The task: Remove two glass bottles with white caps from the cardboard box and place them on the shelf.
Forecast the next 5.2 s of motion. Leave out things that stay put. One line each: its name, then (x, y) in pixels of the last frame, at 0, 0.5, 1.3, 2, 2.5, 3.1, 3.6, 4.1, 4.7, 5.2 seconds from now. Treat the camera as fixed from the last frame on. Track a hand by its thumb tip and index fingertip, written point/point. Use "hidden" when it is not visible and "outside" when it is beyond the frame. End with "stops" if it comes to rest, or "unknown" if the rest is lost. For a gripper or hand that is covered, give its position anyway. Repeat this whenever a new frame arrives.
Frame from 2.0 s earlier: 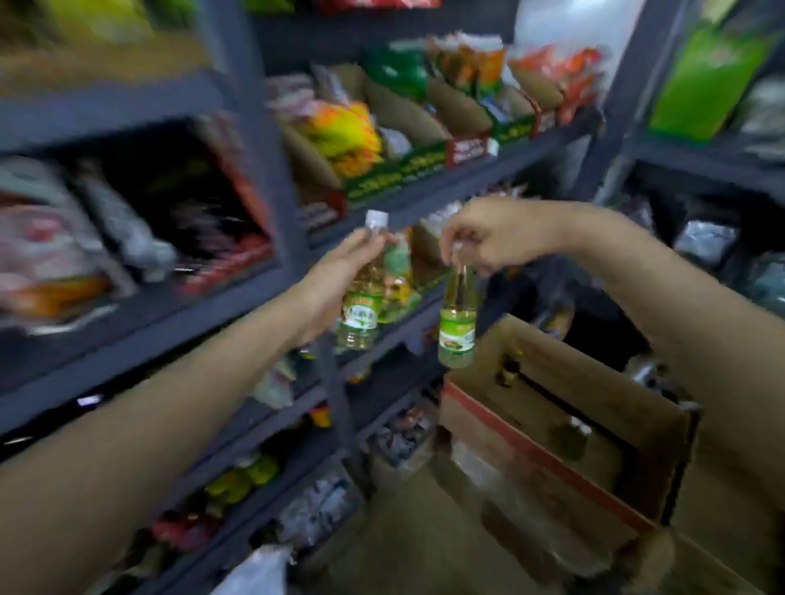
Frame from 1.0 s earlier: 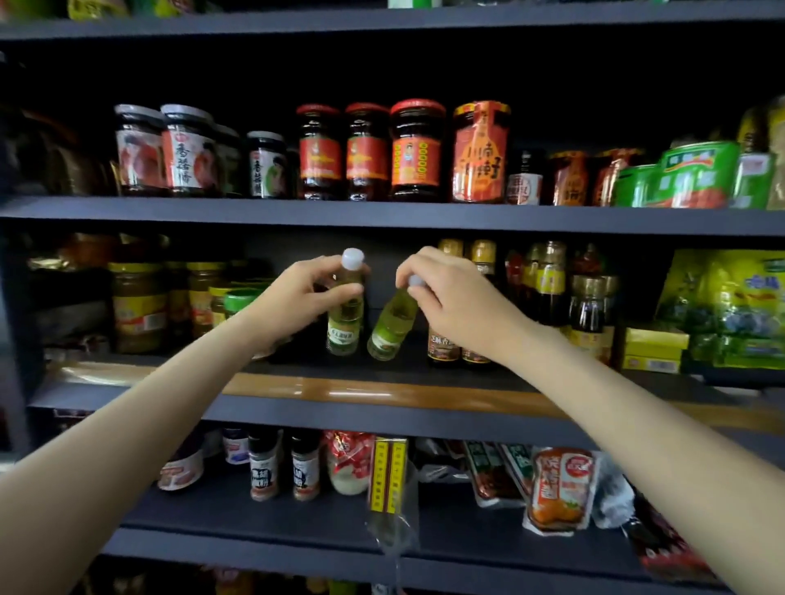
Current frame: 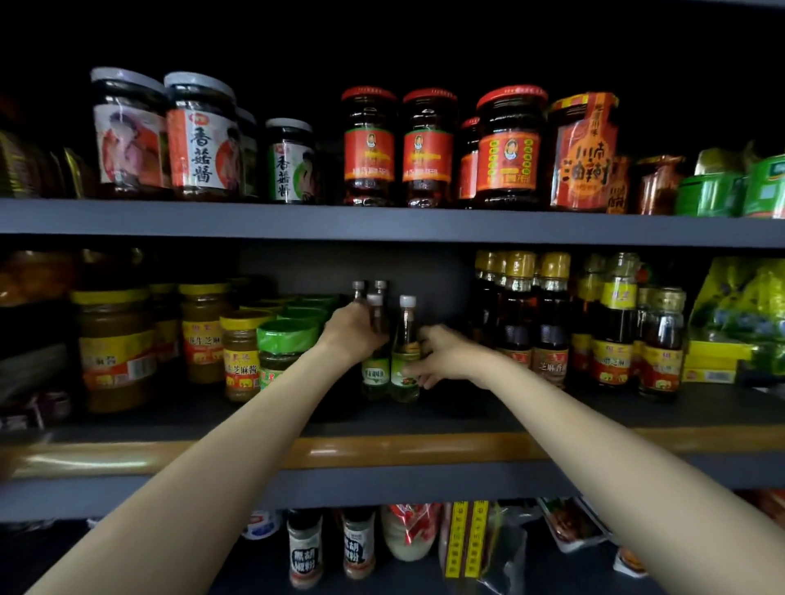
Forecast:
small glass bottle with white cap and green label: (375, 358) (371, 354) (354, 337) (349, 335) (346, 332) stops
small glass bottle with white cap and green label: (406, 353) (400, 352) (382, 345) (376, 334) (374, 331) stops
left hand: (385, 329)/(375, 316) (370, 304)/(367, 290) (349, 381)/(375, 371) (365, 400)/(365, 398) (355, 399)/(364, 375) (375, 381)/(378, 367) outside outside outside outside
right hand: (399, 372)/(401, 349) (386, 354)/(404, 338) (441, 376)/(393, 366) (413, 391)/(367, 365) (434, 385)/(380, 359) (421, 374)/(399, 365) outside outside outside outside

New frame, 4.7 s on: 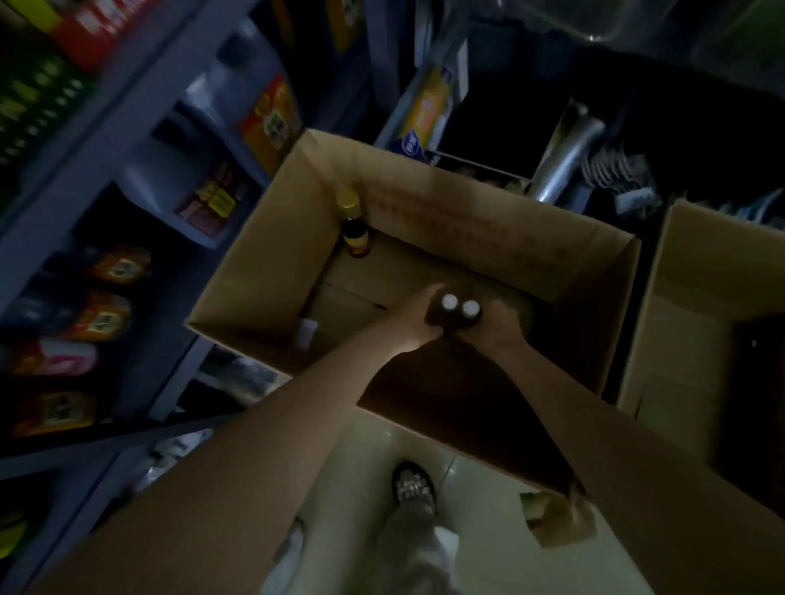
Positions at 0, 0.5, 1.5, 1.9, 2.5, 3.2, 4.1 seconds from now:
small glass bottle with white cap and green label: (446, 314) (364, 266) hidden hidden hidden hidden hidden
small glass bottle with white cap and green label: (467, 321) (459, 240) hidden hidden hidden hidden hidden
left hand: (445, 323)/(443, 284) (351, 183)/(369, 187) unknown
right hand: (453, 323)/(465, 312) (439, 187)/(444, 203) unknown

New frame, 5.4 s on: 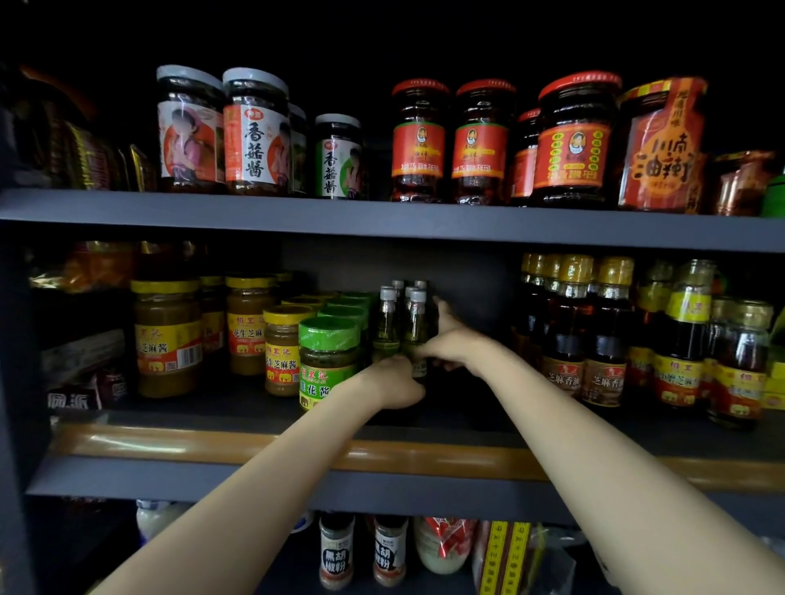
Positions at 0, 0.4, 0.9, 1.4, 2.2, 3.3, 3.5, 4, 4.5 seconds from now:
small glass bottle with white cap and green label: (386, 330) (384, 334) (387, 312) stops
small glass bottle with white cap and green label: (416, 336) (416, 340) (417, 357) (397, 335) (397, 331) (419, 353) (428, 350) (427, 345) (417, 345)
left hand: (419, 384)/(408, 365) (423, 392)/(407, 375) (434, 351)/(407, 330) (409, 353)/(384, 330) (411, 353)/(383, 328) (433, 379)/(408, 345) (410, 340)/(413, 325) (377, 313)/(377, 298) (353, 283)/(361, 283)
right hand: (406, 352)/(423, 307) (394, 318)/(420, 293) (403, 304)/(414, 320) (398, 315)/(404, 311) (423, 351)/(419, 329) (407, 343)/(413, 337) (427, 336)/(419, 336) (425, 331)/(420, 320) (410, 301)/(403, 284)

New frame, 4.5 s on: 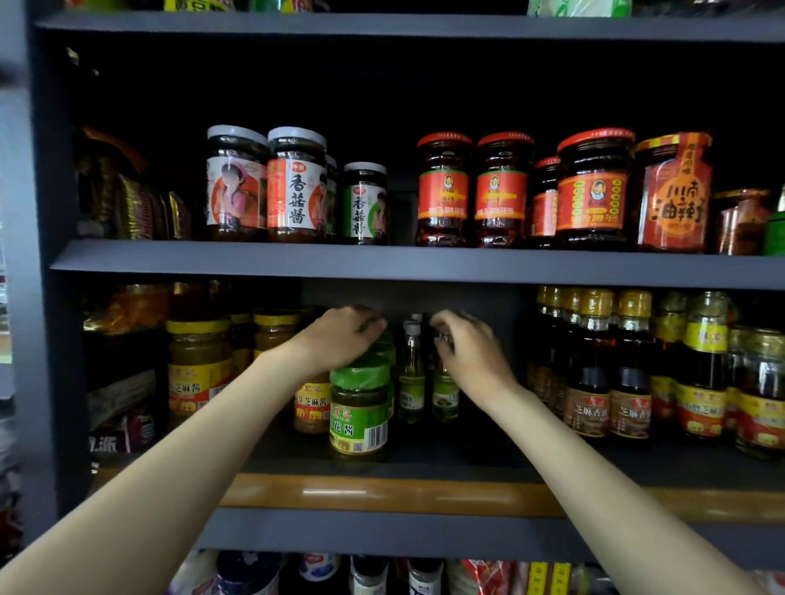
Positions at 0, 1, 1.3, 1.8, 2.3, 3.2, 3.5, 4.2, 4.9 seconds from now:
small glass bottle with white cap and green label: (445, 379) (457, 385) (466, 388) (463, 387) (453, 384) (449, 373) stops
left hand: (385, 320)/(390, 320) (402, 328)/(420, 314) (409, 328)/(422, 334) (408, 334)/(428, 321) (424, 354)/(430, 351) (468, 430)/(443, 428) (461, 433)/(442, 423) (462, 441)/(451, 423) (463, 438)/(453, 416)
right hand: (437, 336)/(429, 319) (451, 331)/(447, 329) (464, 338)/(461, 335) (460, 336)/(458, 333) (450, 329)/(459, 325) (478, 406)/(434, 376) (476, 422)/(426, 385) (477, 431)/(438, 400) (468, 424)/(430, 391)

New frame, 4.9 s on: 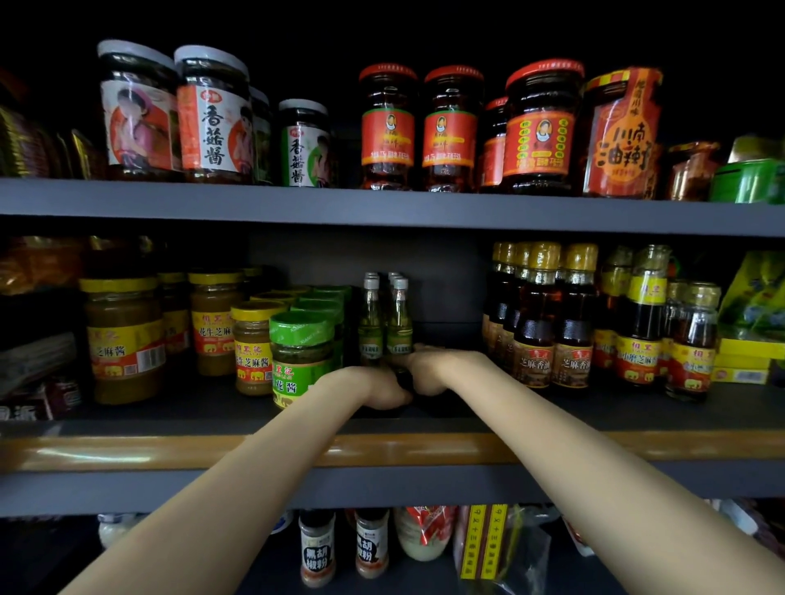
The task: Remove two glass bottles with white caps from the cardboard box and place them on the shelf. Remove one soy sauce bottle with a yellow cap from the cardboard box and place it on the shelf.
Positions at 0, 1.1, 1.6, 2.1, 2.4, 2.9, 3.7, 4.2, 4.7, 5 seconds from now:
small soy sauce bottle with yellow cap: hidden outside outside outside outside outside outside (756, 351) (761, 349) (750, 347)
left hand: (411, 394)/(404, 374) outside outside outside outside outside (703, 349)/(693, 329) (711, 368)/(694, 346) (731, 381)/(712, 359) (727, 388)/(717, 357)
right hand: (417, 381)/(382, 349) outside unknown

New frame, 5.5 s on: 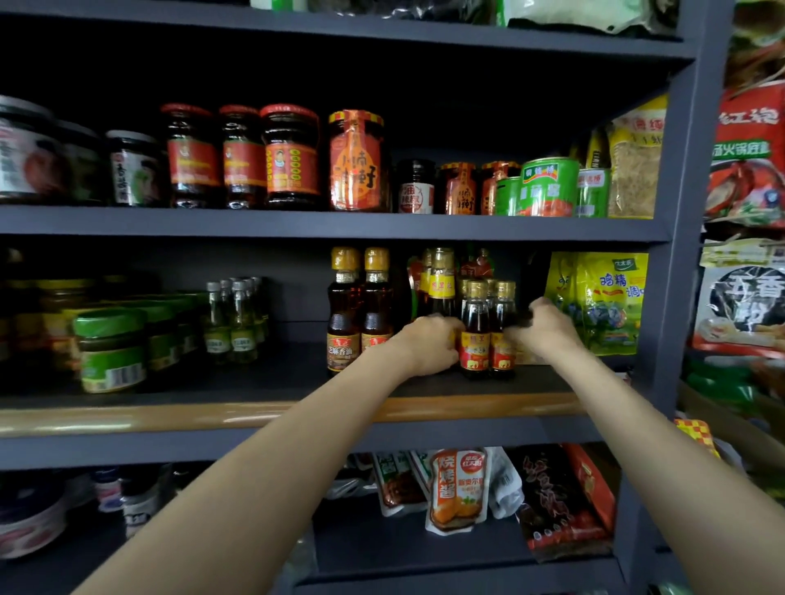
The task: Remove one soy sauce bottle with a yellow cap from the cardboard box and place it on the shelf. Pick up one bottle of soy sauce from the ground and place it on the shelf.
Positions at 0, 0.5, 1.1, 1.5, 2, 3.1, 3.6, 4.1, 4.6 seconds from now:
left hand: (457, 350)/(465, 323) (174, 425)/(206, 399) outside outside outside outside outside outside outside
right hand: (503, 332)/(527, 309) (214, 406)/(192, 409) outside outside outside outside outside outside outside

